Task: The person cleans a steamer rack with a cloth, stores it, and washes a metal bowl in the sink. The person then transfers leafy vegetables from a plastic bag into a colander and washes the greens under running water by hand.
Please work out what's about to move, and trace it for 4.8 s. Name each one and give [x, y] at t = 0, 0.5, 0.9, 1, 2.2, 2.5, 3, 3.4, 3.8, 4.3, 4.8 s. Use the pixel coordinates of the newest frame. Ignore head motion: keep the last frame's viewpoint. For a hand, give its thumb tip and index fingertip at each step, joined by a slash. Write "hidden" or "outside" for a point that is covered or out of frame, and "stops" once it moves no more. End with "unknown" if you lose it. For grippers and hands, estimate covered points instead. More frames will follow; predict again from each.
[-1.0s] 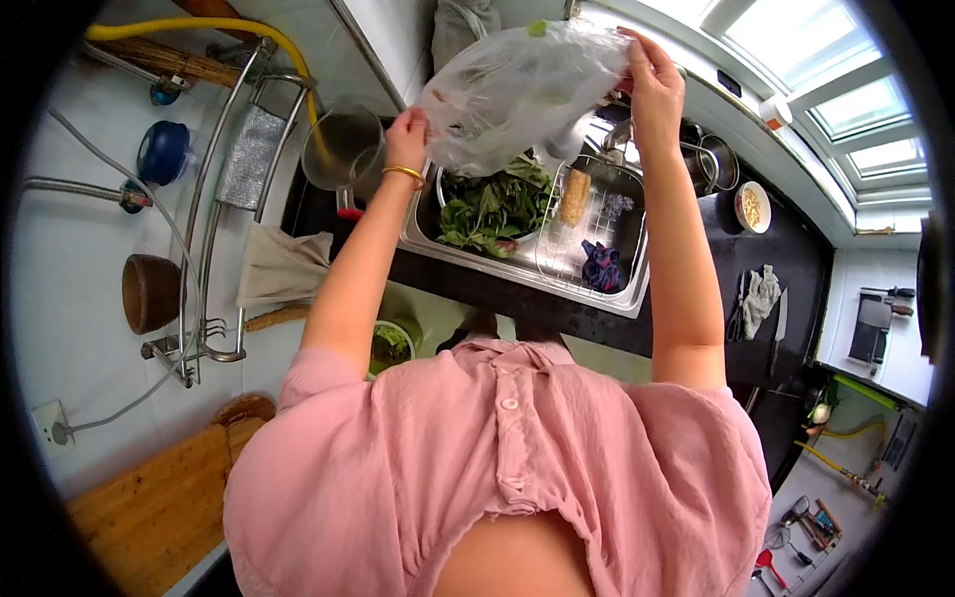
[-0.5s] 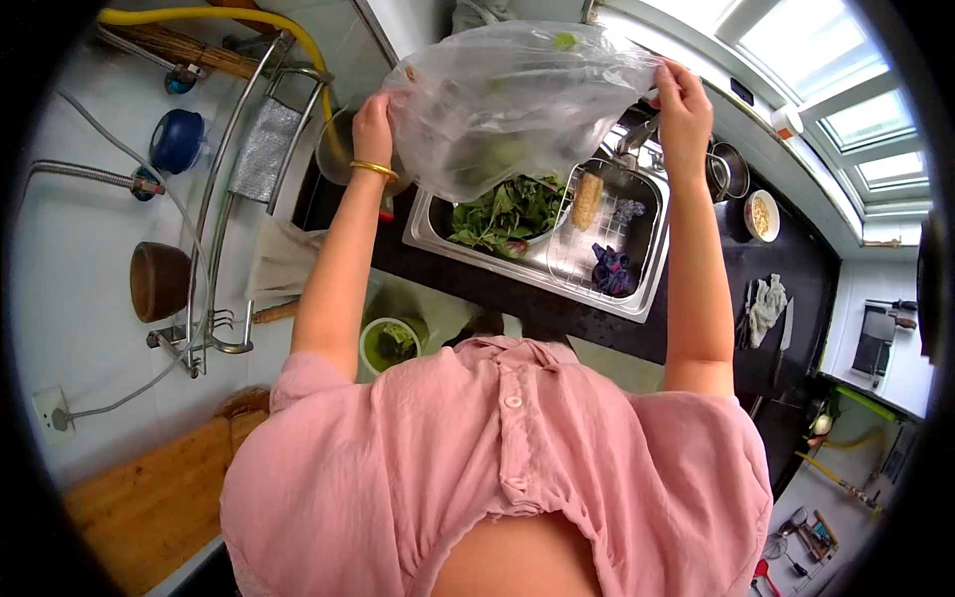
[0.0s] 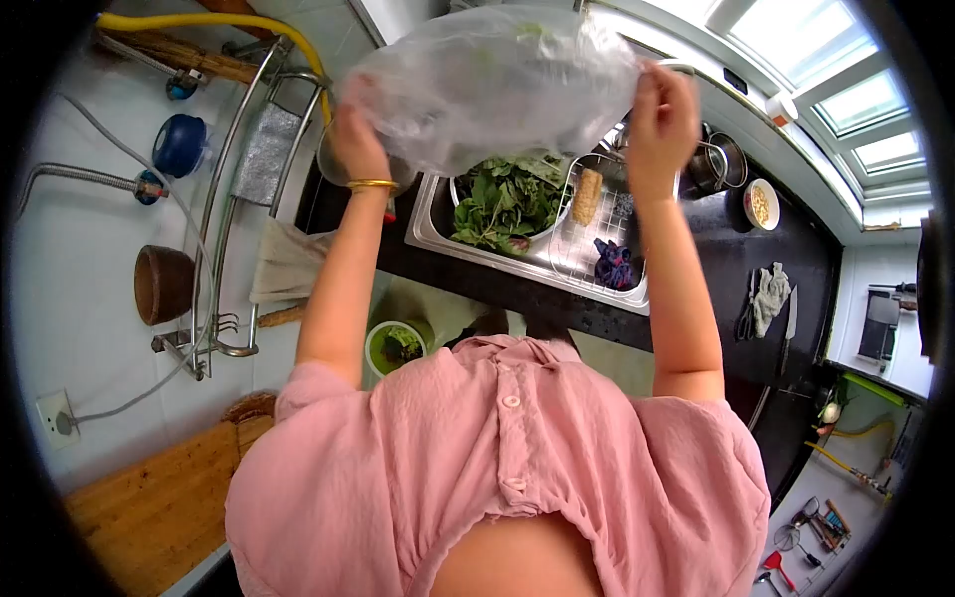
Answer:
clear plastic bag: [489, 87] [476, 138] [455, 214] [465, 249] [468, 321] [452, 341] [395, 380] [398, 341] [398, 341] hidden hidden
pile of leafy greens: [509, 200] [509, 200] [509, 200] [509, 200] [509, 200] [509, 200] [509, 200] [509, 200] [509, 200] [510, 156] [508, 131]
left hand: [353, 111]/[360, 99] [356, 140]/[368, 121] [370, 224]/[423, 214] [401, 254]/[442, 255] [452, 304]/[487, 297] [444, 353]/[450, 343] [372, 377]/[370, 383] [374, 363]/[367, 362] [448, 288]/[448, 273] [490, 241]/[497, 223] [495, 160]/[490, 137]
right hand: [617, 83]/[619, 71] [577, 128]/[574, 116] [465, 283]/[447, 280] [444, 325]/[434, 322] [500, 314]/[484, 308] [478, 372]/[457, 371] [487, 360]/[474, 351] [485, 358]/[476, 345] [530, 334]/[528, 321] [542, 227]/[539, 213] [513, 146]/[528, 130]

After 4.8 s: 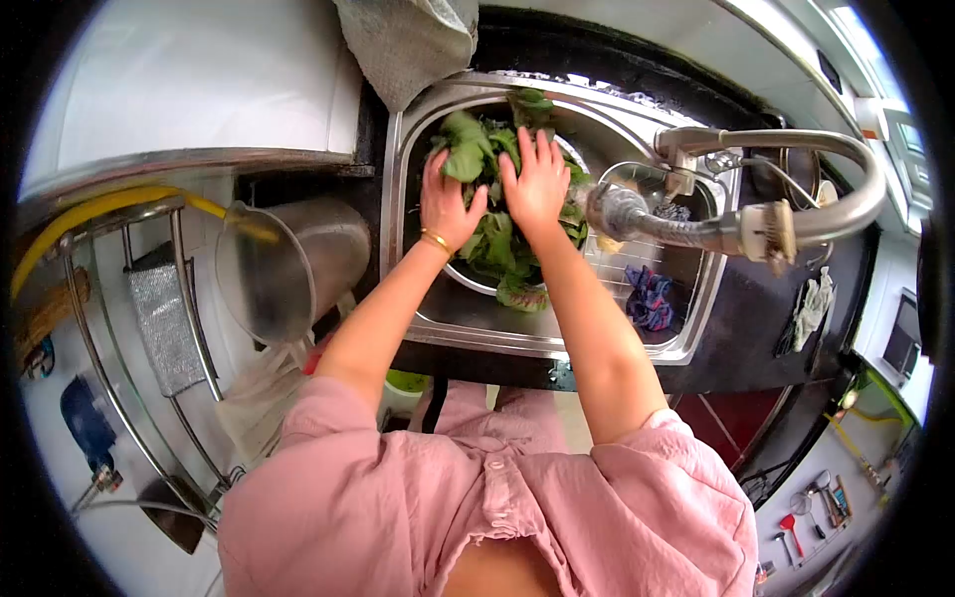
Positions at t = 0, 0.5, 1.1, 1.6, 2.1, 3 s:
pile of leafy greens: [500, 201] [507, 214] [508, 211] [510, 217] [514, 226] [504, 220]
left hand: [480, 192]/[467, 159] [500, 212]/[492, 183] [497, 203]/[489, 168] [547, 235]/[545, 220] [529, 230]/[533, 216] [535, 223]/[537, 192]
right hand: [504, 167]/[524, 135] [513, 216]/[529, 189] [510, 226]/[521, 196] [614, 284]/[610, 275] [633, 314]/[631, 306] [637, 328]/[639, 316]

